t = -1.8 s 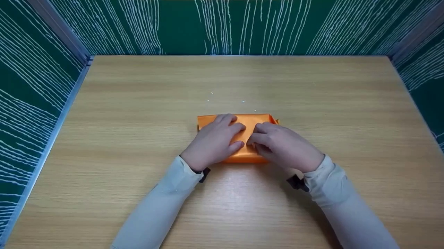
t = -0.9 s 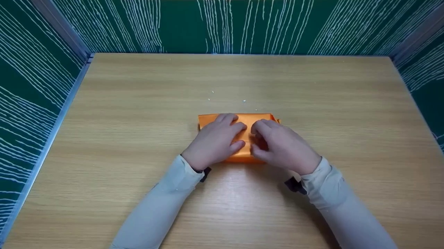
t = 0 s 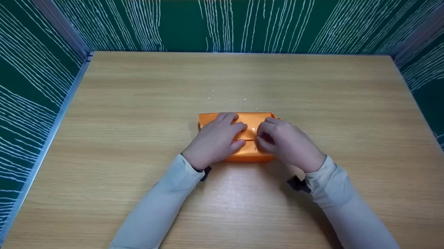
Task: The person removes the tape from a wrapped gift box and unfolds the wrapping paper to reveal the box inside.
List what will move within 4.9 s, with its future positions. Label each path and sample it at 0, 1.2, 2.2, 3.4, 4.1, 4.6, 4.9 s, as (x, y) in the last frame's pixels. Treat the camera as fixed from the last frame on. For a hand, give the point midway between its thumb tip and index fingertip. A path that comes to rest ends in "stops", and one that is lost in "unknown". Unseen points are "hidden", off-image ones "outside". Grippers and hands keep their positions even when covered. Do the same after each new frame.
right hand: (267, 138) (267, 138) (266, 133) (262, 131) (270, 140) (273, 149) (274, 150)

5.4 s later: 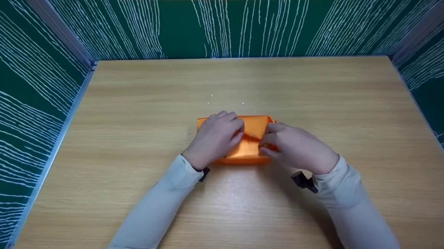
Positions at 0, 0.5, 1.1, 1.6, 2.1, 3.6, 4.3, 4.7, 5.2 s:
orange wrapping paper with yellow inside: (238, 140) (240, 138) (239, 129) (239, 128) (240, 127) (240, 128) (238, 133) (238, 135) (240, 137)
left hand: (249, 131) (252, 124) (236, 115) (226, 113) (228, 122) (226, 128) (223, 157) (220, 158) (226, 155)
right hand: (269, 150) (266, 148) (268, 147) (268, 145) (280, 115) (279, 128) (282, 139) (280, 147) (282, 150)

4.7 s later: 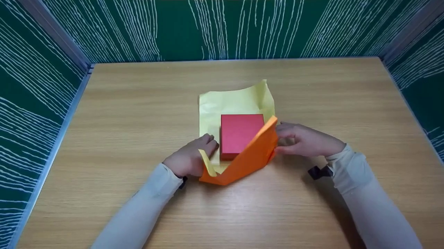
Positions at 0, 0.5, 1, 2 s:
orange wrapping paper with yellow inside: (237, 136) (240, 137) (246, 164) (249, 152)
red gift box: (241, 134) (239, 135) (240, 134) (245, 123)
left hand: (220, 159) (225, 156) (230, 158) (235, 147)
right hand: (278, 147) (280, 150) (290, 148) (281, 144)

